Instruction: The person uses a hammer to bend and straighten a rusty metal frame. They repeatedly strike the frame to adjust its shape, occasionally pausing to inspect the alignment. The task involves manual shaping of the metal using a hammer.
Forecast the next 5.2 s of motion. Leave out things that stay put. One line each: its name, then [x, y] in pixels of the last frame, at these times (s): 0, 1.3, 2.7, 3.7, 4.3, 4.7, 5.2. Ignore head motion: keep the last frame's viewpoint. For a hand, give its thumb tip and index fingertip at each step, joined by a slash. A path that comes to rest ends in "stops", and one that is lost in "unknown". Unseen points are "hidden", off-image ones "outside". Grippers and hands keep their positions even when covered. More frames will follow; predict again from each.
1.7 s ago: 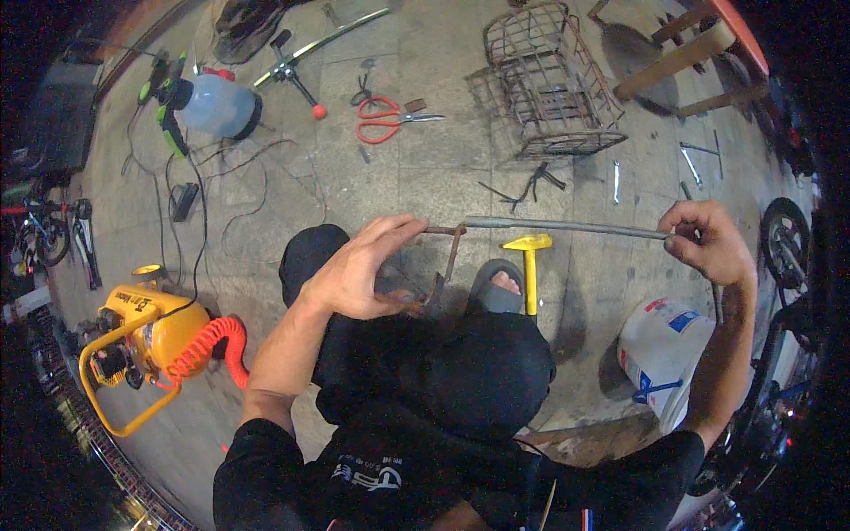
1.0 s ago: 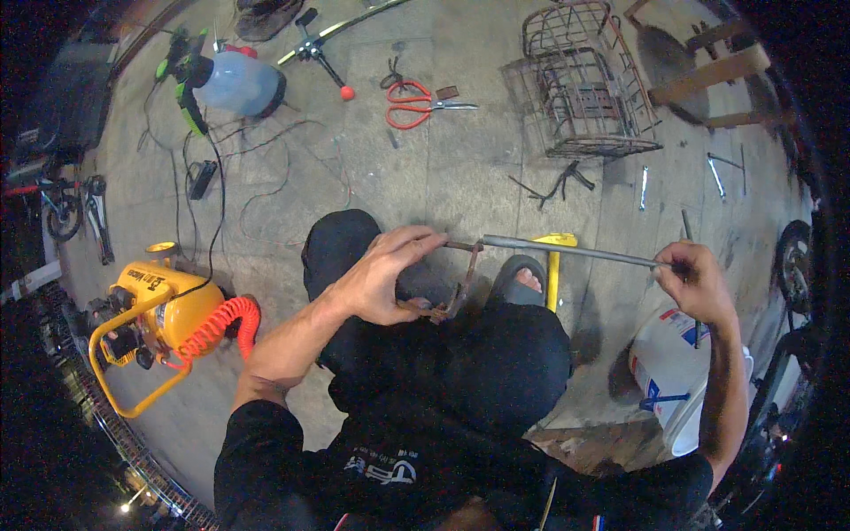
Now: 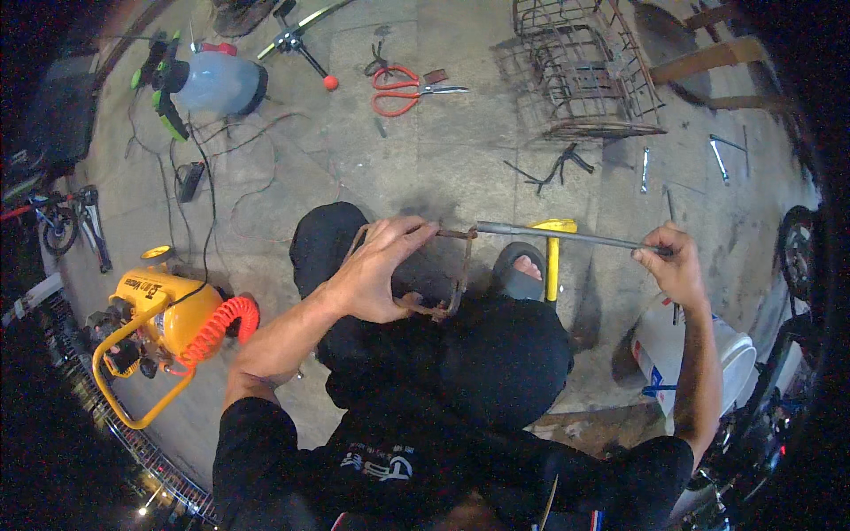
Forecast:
rusty metal frame: [412, 271] [410, 265] [395, 285] [265, 216] [380, 187] [398, 170] [407, 166]
T-handle socket wrench: [575, 236] [602, 234] [566, 246] [495, 136] [603, 238] [612, 237] [612, 237]
yellow hammer: [552, 263] [552, 263] [552, 263] [552, 263] [552, 263] [553, 262] [540, 218]
left hand: [410, 298]/[434, 227] [410, 293]/[446, 220] [393, 313]/[412, 245] [251, 225]/[295, 158] [379, 166]/[403, 170] [400, 187]/[415, 178] [409, 186]/[423, 176]
right hand: [637, 257]/[649, 253] [636, 255]/[651, 255] [627, 263]/[647, 261] [565, 177]/[578, 181] [607, 275]/[610, 282] [548, 281]/[559, 272] [543, 248]/[548, 224]

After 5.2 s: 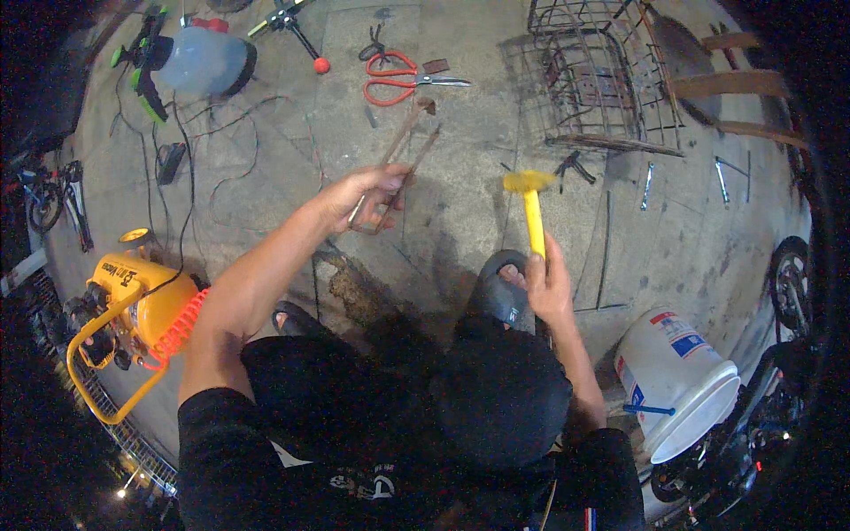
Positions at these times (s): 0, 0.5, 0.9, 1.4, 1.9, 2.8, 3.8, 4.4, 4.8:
rusty metal frame: [396, 162] [400, 174] [398, 171] [403, 184] [398, 166] [417, 169] [434, 178] [453, 191] [436, 186]
yellow hammer: [537, 232] [541, 182] [531, 193] [514, 192] [527, 210] [540, 222] stops
left hand: [397, 185]/[413, 173] [399, 207]/[416, 178] [395, 205]/[416, 177] [390, 218]/[420, 173] [341, 164]/[437, 166] [334, 165]/[454, 180] [375, 254]/[465, 192] [405, 271]/[458, 186] [402, 235]/[457, 180]
right hand: [535, 260]/[542, 234] [528, 200]/[541, 168] [525, 210]/[533, 177] [514, 216]/[521, 184] [524, 227]/[535, 196] [499, 165]/[481, 164] [511, 167]/[498, 173] [516, 166]/[487, 159] [515, 176]/[506, 164]

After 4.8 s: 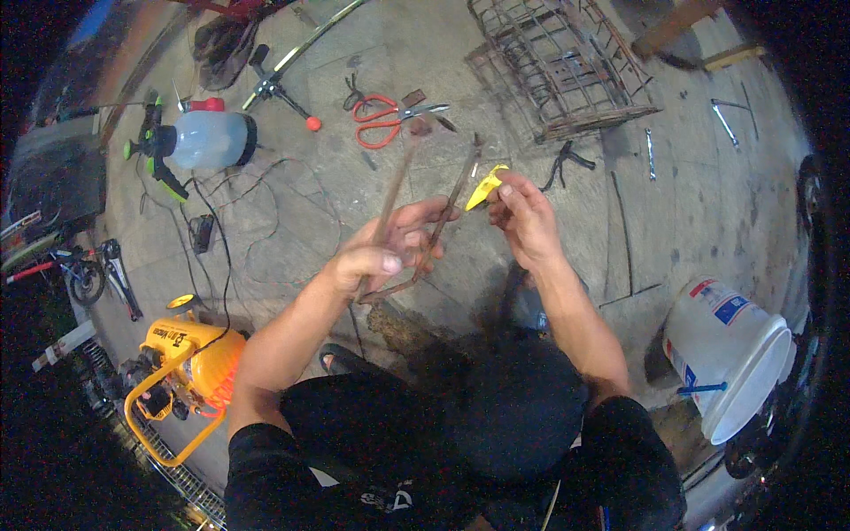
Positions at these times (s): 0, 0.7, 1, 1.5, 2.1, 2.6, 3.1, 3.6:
rusty metal frame: [420, 215] [417, 207] [418, 210] [420, 219] [430, 242] [424, 248] [412, 238] [400, 243]
yellow hammer: [523, 223] [523, 223] [523, 223] [523, 223] [519, 218] [520, 219] [525, 215] [548, 209]
left hand: [391, 266]/[444, 204] [376, 249]/[452, 204] [392, 257]/[451, 207] [423, 227]/[437, 226] [436, 265]/[407, 225] [429, 277]/[410, 222] [405, 272]/[388, 221] [393, 243]/[397, 241]
right hand: [504, 185]/[496, 175] [485, 172]/[480, 173] [484, 174]/[480, 181] [469, 219]/[466, 220] [545, 244]/[551, 229] [529, 257]/[537, 243] [503, 241]/[510, 222] [521, 221]/[525, 204]

